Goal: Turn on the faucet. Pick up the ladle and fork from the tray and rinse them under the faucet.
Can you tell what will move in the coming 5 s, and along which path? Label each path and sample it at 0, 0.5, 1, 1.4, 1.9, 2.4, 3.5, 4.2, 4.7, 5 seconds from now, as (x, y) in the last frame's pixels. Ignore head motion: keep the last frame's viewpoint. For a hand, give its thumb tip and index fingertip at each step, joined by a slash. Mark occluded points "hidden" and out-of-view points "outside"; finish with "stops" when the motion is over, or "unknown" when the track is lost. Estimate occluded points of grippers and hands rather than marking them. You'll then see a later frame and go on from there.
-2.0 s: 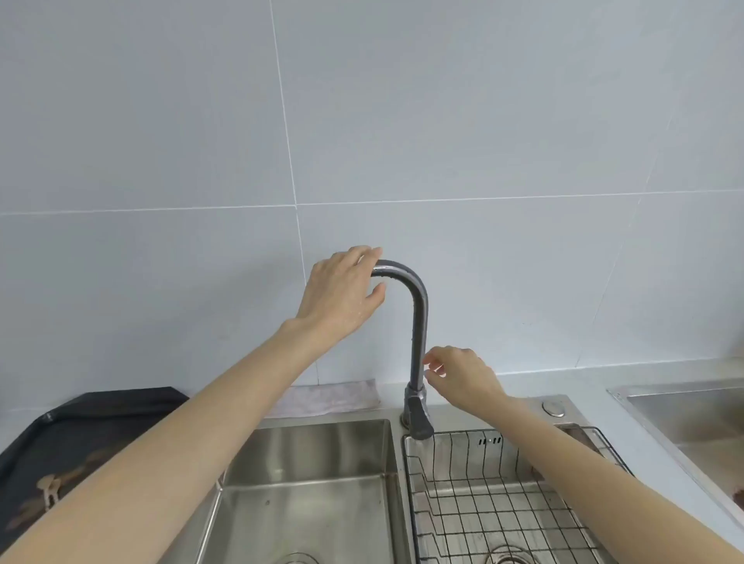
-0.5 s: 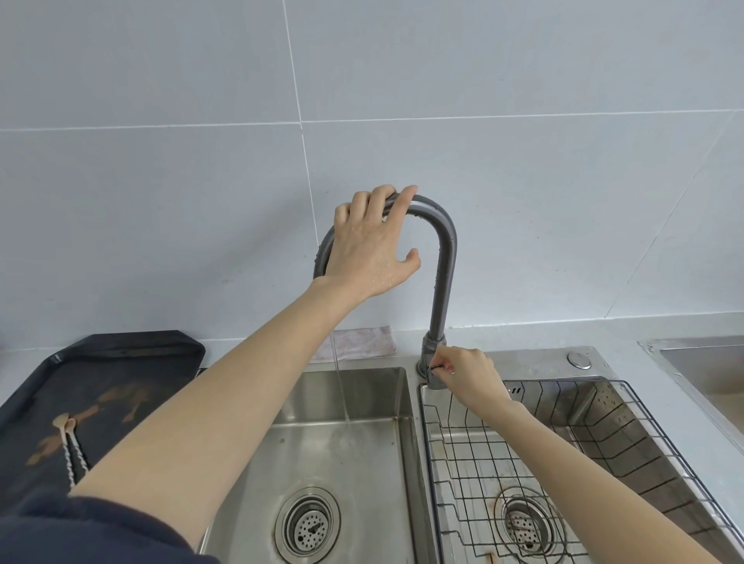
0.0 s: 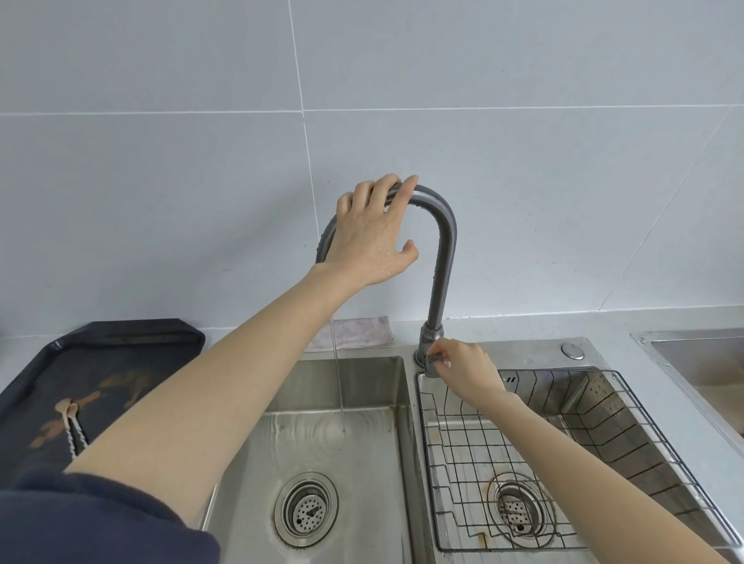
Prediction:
twisted metal bar spoon with fork end: (85, 443) (85, 443) (85, 443) (85, 443) (85, 443) (72, 467) (93, 427) (246, 432) (302, 413) (314, 401)
left hand: (410, 235)/(409, 171) (379, 271)/(369, 193) (289, 337)/(275, 261) (215, 385)/(207, 316) (141, 423)/(141, 374) (98, 466)/(95, 471) (127, 462)/(126, 475) (253, 422)/(266, 423) (310, 403)/(322, 408) (322, 396)/(329, 405)
right hand: (441, 356)/(427, 352) (406, 367)/(415, 313) (334, 395)/(350, 324) (272, 415)/(290, 350) (183, 451)/(207, 405) (103, 500)/(123, 484) (123, 493)/(125, 495) (269, 506)/(270, 509) (332, 390)/(324, 388) (332, 336)/(325, 330)

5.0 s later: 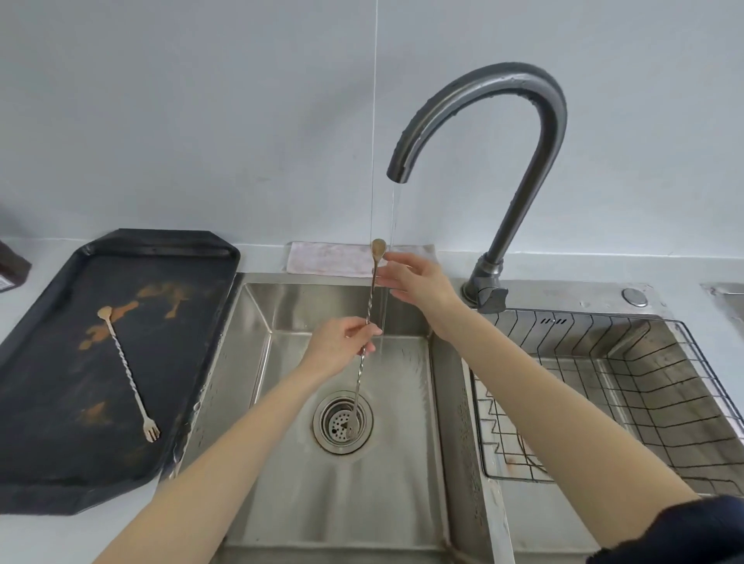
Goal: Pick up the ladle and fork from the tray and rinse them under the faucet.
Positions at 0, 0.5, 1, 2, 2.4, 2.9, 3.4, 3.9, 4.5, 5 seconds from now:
twisted metal bar spoon with fork end: (367, 329) (368, 326) (379, 313) (385, 299) (384, 297) (382, 307) (371, 287) (372, 293) (327, 280) (368, 274)
left hand: (375, 324)/(381, 334) (381, 323)/(382, 333) (389, 317)/(387, 325) (389, 300)/(399, 314) (389, 296)/(403, 303) (389, 281)/(404, 296) (348, 280)/(364, 273) (346, 290)/(362, 278) (309, 289)/(318, 279) (367, 297)/(375, 294)
right hand: (391, 263)/(380, 255) (388, 262)/(389, 259) (388, 244)/(389, 242) (384, 230)/(381, 233) (380, 237)/(374, 226) (394, 244)/(390, 228) (382, 304)/(376, 275) (375, 299)/(365, 287) (379, 255)/(363, 255) (375, 237)/(365, 235)

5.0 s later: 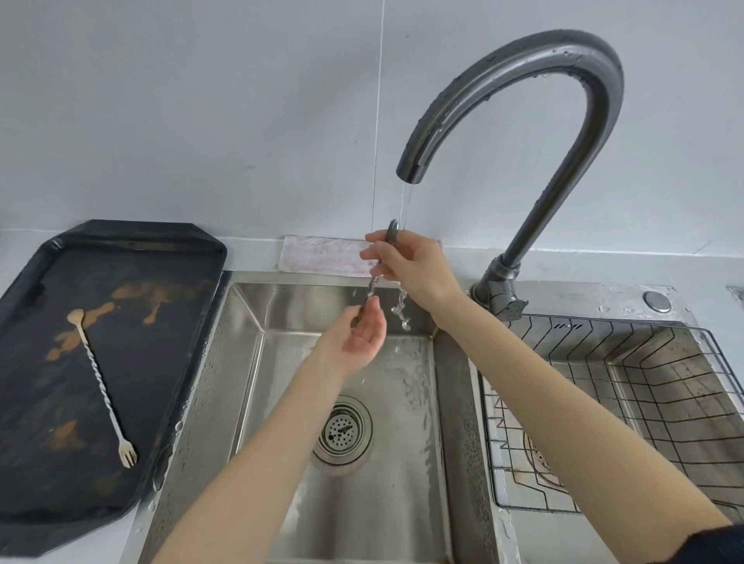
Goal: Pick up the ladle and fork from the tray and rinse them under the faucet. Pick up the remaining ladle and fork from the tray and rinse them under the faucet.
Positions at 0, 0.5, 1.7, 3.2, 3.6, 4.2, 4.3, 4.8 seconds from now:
twisted metal bar spoon with fork end: (371, 288) (390, 283) (348, 445) stops
twisted metal bar spoon with fork end: (101, 387) (101, 387) (101, 387) (95, 387) (96, 383) (139, 345) (159, 346) (313, 370)
left hand: (368, 304)/(377, 303) (391, 286)/(398, 280) (331, 412)/(337, 414) (115, 377)/(97, 377) (113, 379)/(102, 395) (152, 345)/(152, 349) (179, 347)/(180, 349) (319, 366)/(322, 365)
right hand: (378, 241)/(367, 238) (400, 217)/(381, 229) (388, 476)/(376, 476) (123, 428)/(136, 414) (118, 427)/(142, 403) (145, 418)/(149, 418) (175, 422)/(180, 425) (344, 336)/(331, 330)

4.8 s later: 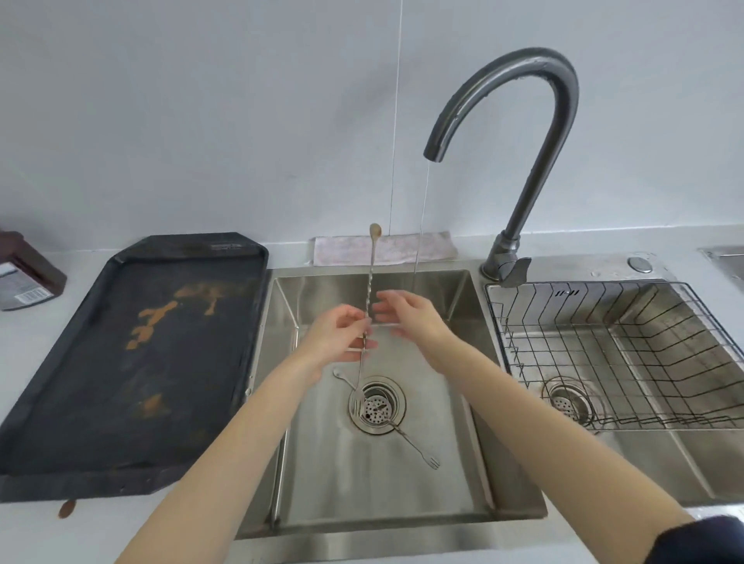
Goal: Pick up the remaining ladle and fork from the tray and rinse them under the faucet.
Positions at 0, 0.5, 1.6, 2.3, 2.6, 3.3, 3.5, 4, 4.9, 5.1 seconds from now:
twisted metal bar spoon with fork end: (367, 319) (396, 312) (412, 297) (410, 291) (416, 281) (425, 299) (430, 290) (425, 291) (425, 277) (422, 277)
left hand: (369, 320)/(371, 318) (398, 320)/(401, 319) (411, 301)/(427, 303) (403, 289)/(420, 284) (426, 274)/(436, 276) (435, 243)/(439, 253) (440, 233)/(441, 242) (427, 225)/(435, 229) (431, 219)/(439, 226) (426, 221)/(434, 223)
right hand: (387, 295)/(373, 295) (412, 246)/(406, 239) (417, 218)/(405, 222) (411, 298)/(401, 300) (416, 321)/(421, 338) (418, 336)/(417, 344) (427, 329)/(419, 331) (418, 332)/(419, 342) (419, 319)/(415, 320) (418, 316)/(416, 319)

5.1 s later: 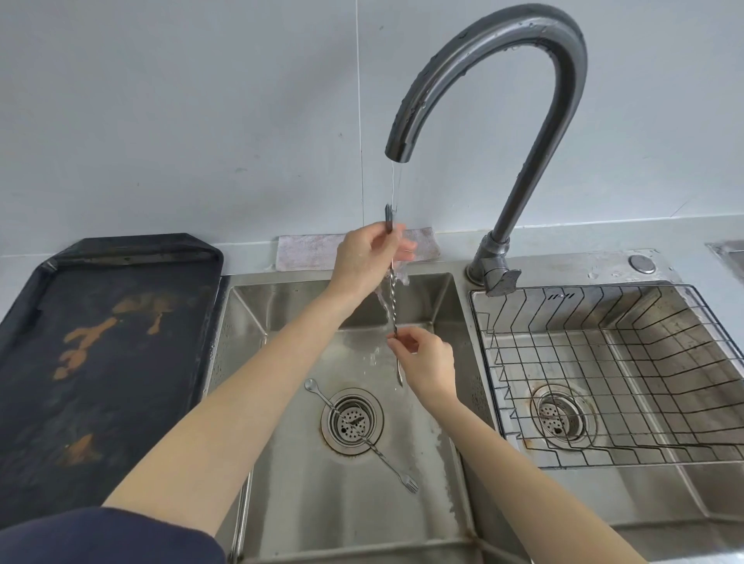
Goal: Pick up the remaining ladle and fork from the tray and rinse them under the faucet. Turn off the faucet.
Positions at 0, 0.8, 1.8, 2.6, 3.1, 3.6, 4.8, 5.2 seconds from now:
twisted metal bar spoon with fork end: (394, 295) (371, 231) (350, 413) (346, 435) (356, 440) stops
left hand: (398, 228)/(408, 229) (366, 216)/(380, 212) (302, 404)/(306, 403) (306, 431)/(319, 431) (343, 400)/(331, 377) (434, 289)/(428, 253) (505, 118)/(533, 42) (491, 134)/(529, 66)
right hand: (392, 334)/(391, 336) (381, 254)/(374, 257) (399, 419)/(393, 417) (404, 430)/(397, 425) (401, 416)/(402, 387) (483, 335)/(472, 306) (502, 250)/(496, 256) (518, 251)/(503, 246)

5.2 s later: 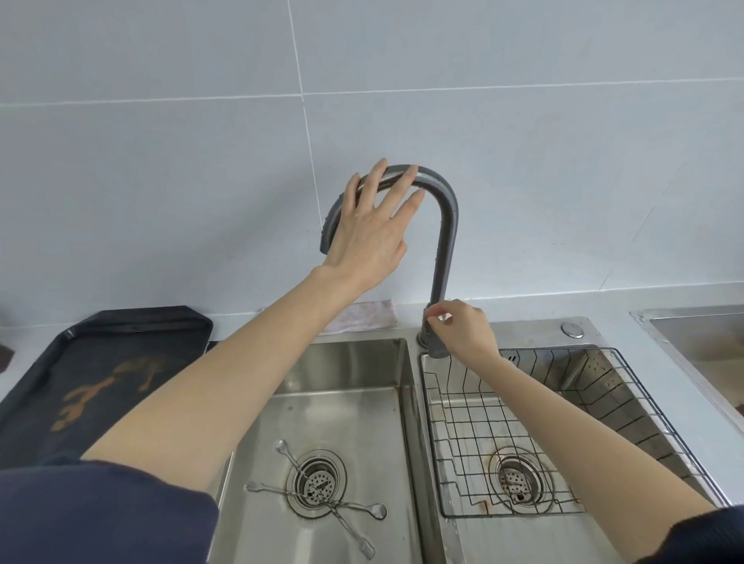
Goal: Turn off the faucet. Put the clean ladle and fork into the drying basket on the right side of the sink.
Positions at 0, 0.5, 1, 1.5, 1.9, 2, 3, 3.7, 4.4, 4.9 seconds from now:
twisted metal bar spoon with fork end: (315, 499) (315, 499) (315, 499) (315, 499) (306, 492) (307, 494) (294, 481) (331, 444) (475, 419) (524, 416)
left hand: (385, 236)/(407, 195) (323, 348)/(340, 311) (293, 432)/(302, 400) (286, 476)/(296, 456) (292, 485)/(303, 475) (294, 488)/(304, 480) (286, 472)/(296, 470) (320, 432)/(325, 430) (456, 415)/(459, 411) (505, 405)/(507, 404)
right hand: (434, 316)/(426, 313) (381, 395)/(374, 372) (344, 446)/(338, 430) (340, 480)/(333, 473) (344, 493)/(343, 488) (345, 494)/(345, 489) (346, 474)/(339, 467) (394, 435)/(388, 432) (530, 414)/(524, 410) (572, 406)/(567, 406)

